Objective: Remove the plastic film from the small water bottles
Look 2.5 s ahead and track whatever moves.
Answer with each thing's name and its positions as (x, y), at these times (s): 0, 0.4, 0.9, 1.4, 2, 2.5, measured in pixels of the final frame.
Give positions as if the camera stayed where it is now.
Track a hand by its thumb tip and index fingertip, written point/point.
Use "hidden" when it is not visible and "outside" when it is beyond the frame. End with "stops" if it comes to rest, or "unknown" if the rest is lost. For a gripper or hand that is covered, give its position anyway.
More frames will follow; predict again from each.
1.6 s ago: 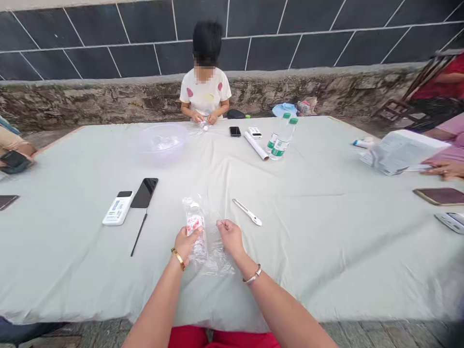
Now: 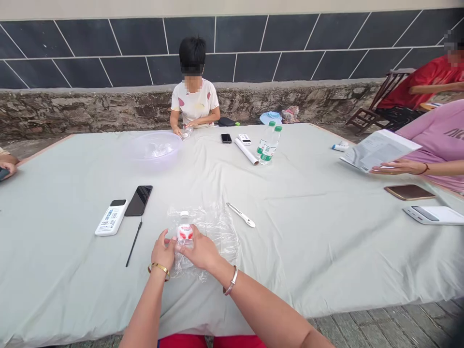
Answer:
small water bottle with red and white label: (186, 239) (189, 232) (196, 228) (218, 224) (219, 186) (218, 185)
clear plastic film: (209, 237) (199, 242) (185, 233) (178, 247) (180, 242) (170, 233)
right hand: (182, 244)/(189, 227) (185, 242)/(199, 218) (189, 240)/(200, 213) (215, 234)/(213, 215) (213, 195)/(224, 179) (188, 261)/(181, 256)

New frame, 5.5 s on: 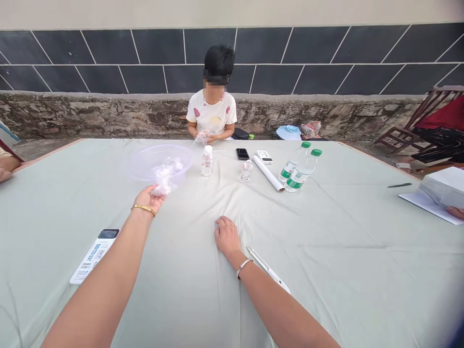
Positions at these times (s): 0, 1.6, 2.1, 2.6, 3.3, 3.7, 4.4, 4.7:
small water bottle with red and white label: (207, 160) (203, 162) (198, 170) outside outside outside outside outside
clear plastic film: (207, 162) (203, 164) (198, 172) outside outside outside outside outside
white utility knife: (269, 271) (269, 271) (269, 271) (269, 271) (246, 270) (225, 273) (253, 273) (250, 280)
right hand: (220, 229)/(215, 223) (207, 177)/(217, 170) (201, 180)/(207, 174) (210, 293)/(206, 299) (256, 290)/(253, 282) (234, 292)/(230, 282) (263, 289)/(257, 277) (252, 292)/(245, 277)

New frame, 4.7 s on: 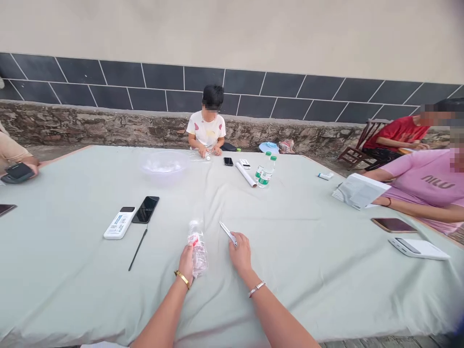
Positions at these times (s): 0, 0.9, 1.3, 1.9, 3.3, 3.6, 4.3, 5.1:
small water bottle with red and white label: (198, 252) (199, 243) (201, 241) (206, 245) (160, 238) (172, 238) (204, 238) (214, 232)
clear plastic film: (196, 254) (196, 253) (201, 250) (205, 259) (186, 244) (190, 246) (202, 233) (180, 240)
right hand: (230, 240)/(227, 234) (203, 241)/(206, 251) (209, 237)/(209, 242) (212, 239)/(208, 248) (223, 241)/(219, 248) (221, 241)/(221, 240) (189, 249)/(188, 243) (200, 259)/(200, 244)

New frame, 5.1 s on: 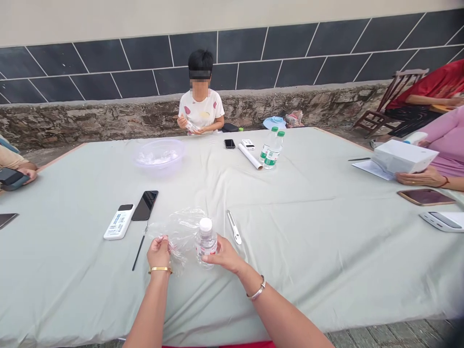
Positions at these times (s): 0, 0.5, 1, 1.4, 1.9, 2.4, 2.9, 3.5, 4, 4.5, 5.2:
small water bottle with red and white label: (191, 127) (191, 127) (191, 127) (191, 127) (191, 127) (191, 127) (191, 127) (191, 127) (191, 127) (193, 174) (189, 231)
small water bottle with red and white label: (207, 242) (220, 183) (225, 155) (206, 144) stops
clear plastic film: (181, 237) (186, 235) (173, 249) (174, 242) (188, 234) (191, 227) (186, 232) (164, 171) hidden hidden hidden
clear plastic film: hidden hidden hidden (189, 141) (189, 141) (189, 141) (189, 141) (189, 141) (189, 141) (194, 175) (192, 236)
left hand: (168, 234)/(168, 239) (169, 242)/(166, 229) (149, 262)/(152, 260) (173, 228)/(170, 225) (186, 221)/(186, 231) (186, 227)/(189, 226) (184, 228)/(183, 226) (160, 170)/(164, 172) (198, 233)/(197, 237) (197, 247)/(201, 252) (200, 242)/(192, 236)
right hand: (202, 259)/(202, 241) (213, 190)/(219, 185) (221, 160)/(231, 158) (187, 256)/(175, 239) (194, 231)/(194, 235) unknown

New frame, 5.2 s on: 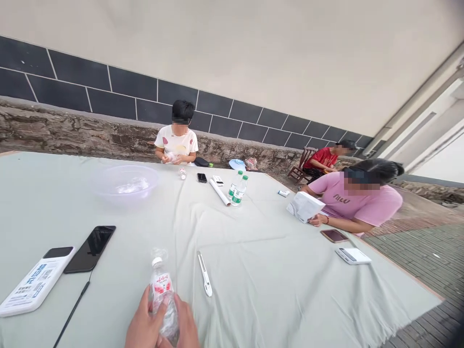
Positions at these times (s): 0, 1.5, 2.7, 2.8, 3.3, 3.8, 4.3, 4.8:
small water bottle with red and white label: (163, 295) (158, 307) (151, 309) (149, 310) (147, 311) (143, 309) (128, 307) (136, 304)
clear plastic film: (165, 300) (157, 323) (166, 318) (168, 321) (169, 325) (174, 319) (170, 322) (174, 332)
left hand: (162, 294)/(150, 285) (156, 293)/(152, 283) (143, 296)/(146, 291) (143, 299)/(148, 295) (151, 296)/(147, 302) (127, 302)/(128, 293) (122, 301)/(115, 298) (118, 300)/(126, 303)
right hand: (157, 338)/(171, 293) (210, 283)/(202, 279) (189, 276)/(188, 284) (190, 276)/(189, 284) (188, 281)/(189, 292) (189, 282)/(190, 292) (190, 283)/(190, 293) (191, 279)/(190, 270)

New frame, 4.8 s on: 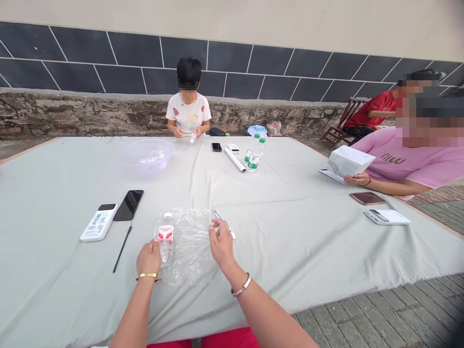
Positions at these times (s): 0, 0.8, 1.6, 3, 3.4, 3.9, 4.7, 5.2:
small water bottle with red and white label: (166, 240) (179, 241) hidden (205, 208) (204, 206) (204, 206) (208, 193) hidden
clear plastic film: (188, 246) (177, 249) (166, 255) (161, 245) (167, 241) (171, 232) (173, 242) hidden
left hand: (155, 239)/(161, 243) (145, 243)/(147, 246) (129, 254)/(134, 244) (159, 250)/(165, 247) (157, 233)/(153, 215) (172, 224)/(170, 227) (176, 231)/(173, 234) unknown
right hand: (207, 227)/(206, 222) (174, 244)/(188, 223) unknown

